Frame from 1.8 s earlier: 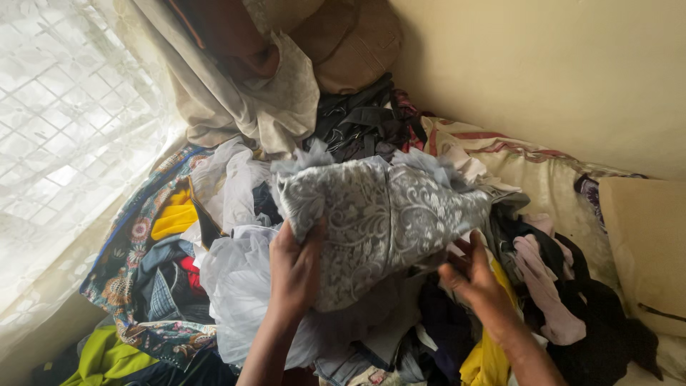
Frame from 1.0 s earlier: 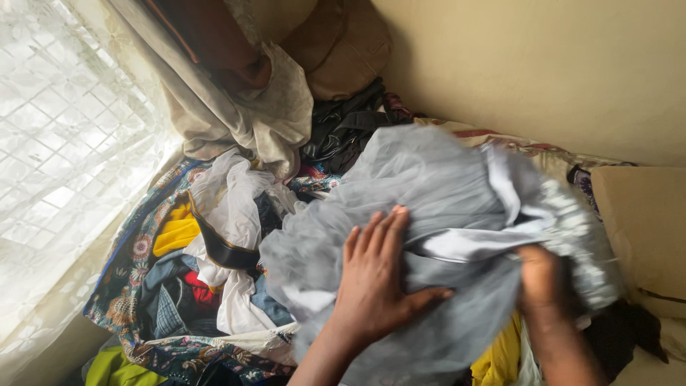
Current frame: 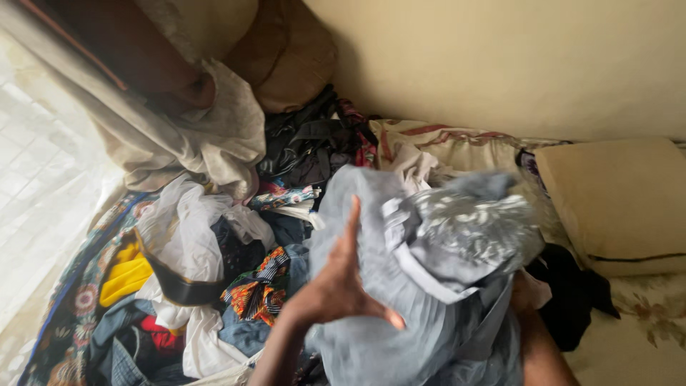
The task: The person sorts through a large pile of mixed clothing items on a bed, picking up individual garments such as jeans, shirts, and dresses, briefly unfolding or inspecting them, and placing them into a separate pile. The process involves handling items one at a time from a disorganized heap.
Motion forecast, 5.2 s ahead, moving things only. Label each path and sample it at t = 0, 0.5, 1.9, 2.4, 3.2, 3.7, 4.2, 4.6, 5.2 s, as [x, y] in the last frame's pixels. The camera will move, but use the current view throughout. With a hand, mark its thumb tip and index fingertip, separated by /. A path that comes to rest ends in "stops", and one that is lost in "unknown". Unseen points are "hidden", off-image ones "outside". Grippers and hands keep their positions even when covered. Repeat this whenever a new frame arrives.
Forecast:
grey tulle dress with lace bodice: [429, 268] [476, 239] [503, 115] [330, 166] stops
orange, green and navy print garment: [257, 289] [257, 289] [257, 289] [257, 289] [257, 289] [257, 289] [280, 276] [262, 274] [274, 276]
left hand: [401, 320]/[353, 209] [417, 276]/[410, 244] [422, 236]/[422, 228] [333, 270]/[326, 268] [264, 373]/[265, 371] [232, 322]/[229, 323] [245, 283]/[252, 287] [254, 286]/[259, 289] [227, 287]/[228, 285]
right hand: [473, 250]/[465, 232] [522, 209]/[511, 186] [489, 152]/[495, 144] [346, 257]/[335, 241] [290, 302]/[289, 297] [283, 311]/[279, 305] [286, 275]/[284, 272] [256, 267]/[253, 268] [265, 268]/[250, 265]

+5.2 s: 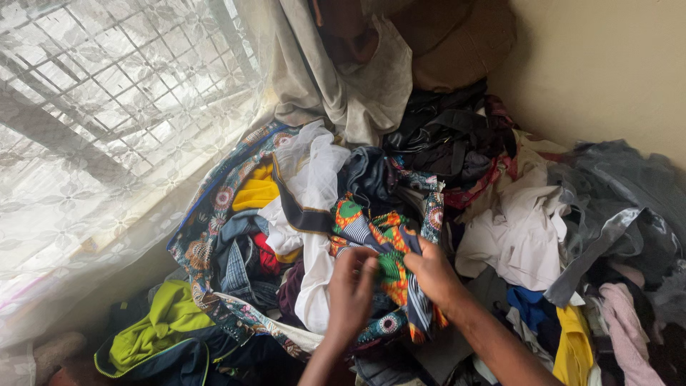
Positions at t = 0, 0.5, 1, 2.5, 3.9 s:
orange, green and navy print garment: [384, 257] [445, 247] [441, 291] [531, 297] [452, 286]
left hand: [373, 261]/[372, 258] [318, 238]/[301, 232] [365, 246]/[357, 244] [478, 286]/[467, 268] [437, 265]/[447, 251]
right hand: [405, 256]/[390, 245] [562, 259]/[543, 245] [563, 314]/[542, 293] [597, 302]/[585, 279] [619, 302]/[624, 250]

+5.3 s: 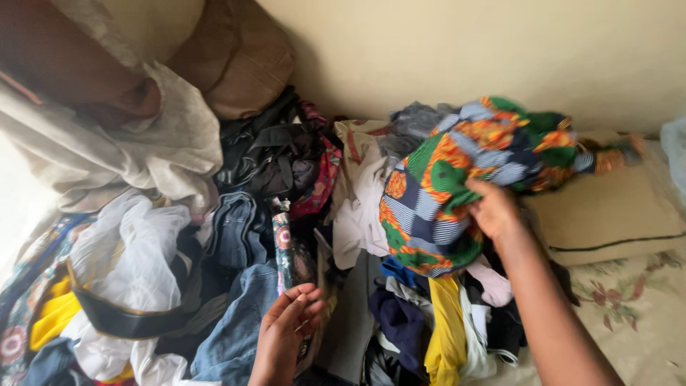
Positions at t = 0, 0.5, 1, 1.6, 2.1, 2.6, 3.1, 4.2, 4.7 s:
orange, green and navy print garment: [472, 177] [431, 203] stops
dark blue denim shorts: [236, 231] [236, 231] [236, 231] [228, 226] [197, 261] [292, 280] [390, 279] [379, 342] [382, 330]
left hand: [298, 297]/[309, 287] [253, 343]/[239, 324] [212, 353]/[208, 341] [229, 254]/[210, 243] [152, 288]/[156, 282] [218, 313]/[176, 282] [233, 287]/[221, 276] [298, 293]/[315, 295] [325, 327]/[326, 301]
right hand: [470, 179]/[465, 174] [278, 345]/[264, 318] [263, 341]/[257, 321] [264, 266]/[261, 254] [273, 268]/[272, 252] [278, 268]/[266, 250] [442, 219]/[437, 200] [312, 338]/[313, 296] [333, 302]/[327, 288]

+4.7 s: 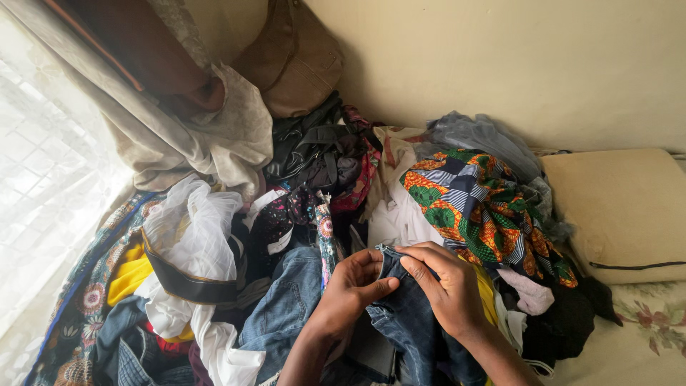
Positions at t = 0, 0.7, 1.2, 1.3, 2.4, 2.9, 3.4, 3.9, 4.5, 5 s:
dark blue denim shorts: [423, 316] [424, 314] [447, 306] [451, 307] [439, 253] stops
small white garment: [225, 352] [225, 352] [225, 352] [225, 352] [225, 352] [225, 357] [236, 305] [241, 308] [253, 310] [310, 253]
left hand: [396, 283]/[394, 263] [401, 305]/[418, 279] [366, 315]/[362, 295] [364, 309]/[362, 284] [284, 298]/[283, 289] [182, 280]/[136, 277] [304, 287]/[298, 283] [197, 260]/[150, 252] [237, 275]/[238, 266] [252, 239]/[247, 214]
right hand: [406, 259]/[399, 249] [456, 285]/[438, 288] [478, 265]/[488, 256] [488, 251]/[498, 244] [369, 248]/[359, 234] [289, 258]/[283, 254] [279, 250]/[279, 241] [295, 246]/[288, 239] [296, 290]/[295, 270] [364, 213]/[356, 193]

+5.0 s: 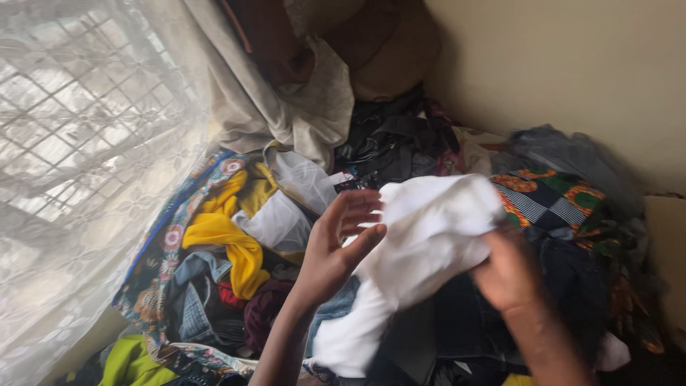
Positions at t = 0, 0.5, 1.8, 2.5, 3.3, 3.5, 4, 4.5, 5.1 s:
small white garment: [413, 252] [490, 234] [474, 230] stops
light blue frayed jeans: [338, 303] [338, 303] [410, 259] [379, 262] [388, 270] [366, 246] [272, 268] [267, 294] [414, 270]
left hand: [381, 229]/[377, 201] [339, 288]/[326, 268] [401, 294]/[352, 227] [279, 236]/[297, 226] [432, 320]/[398, 267] [370, 260]/[359, 250] [166, 265]/[198, 237] [81, 304]/[117, 248] [346, 238]/[344, 219]
right hand: [480, 225]/[473, 201] [496, 247]/[492, 225] [452, 255]/[444, 242] [480, 242]/[468, 228] [443, 251]/[418, 258] [452, 263]/[435, 243] [380, 258]/[347, 283] [407, 249]/[400, 231] [595, 260]/[580, 240]

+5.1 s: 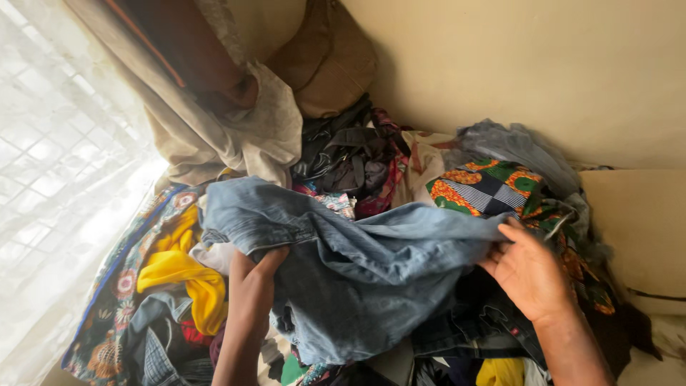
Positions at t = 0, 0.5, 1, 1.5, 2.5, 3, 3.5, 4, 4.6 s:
light blue frayed jeans: [348, 268] [386, 285] [400, 286] [394, 289] [390, 290] [383, 293] [381, 295] [376, 299] [370, 292]
left hand: [279, 250]/[276, 232] [331, 259]/[324, 273] [339, 271]/[340, 272] [343, 305]/[354, 296] [354, 301]/[308, 254] [318, 282]/[306, 255] [345, 296]/[340, 292] [345, 311]/[351, 302] [344, 301]/[346, 292]
right hand: [506, 229]/[494, 213] [386, 303]/[376, 285] [371, 294]/[365, 280] [368, 291]/[367, 291] [369, 279]/[371, 271] [352, 298]/[347, 302] [366, 307]/[356, 289] [368, 312]/[365, 294] [369, 300]/[362, 287]

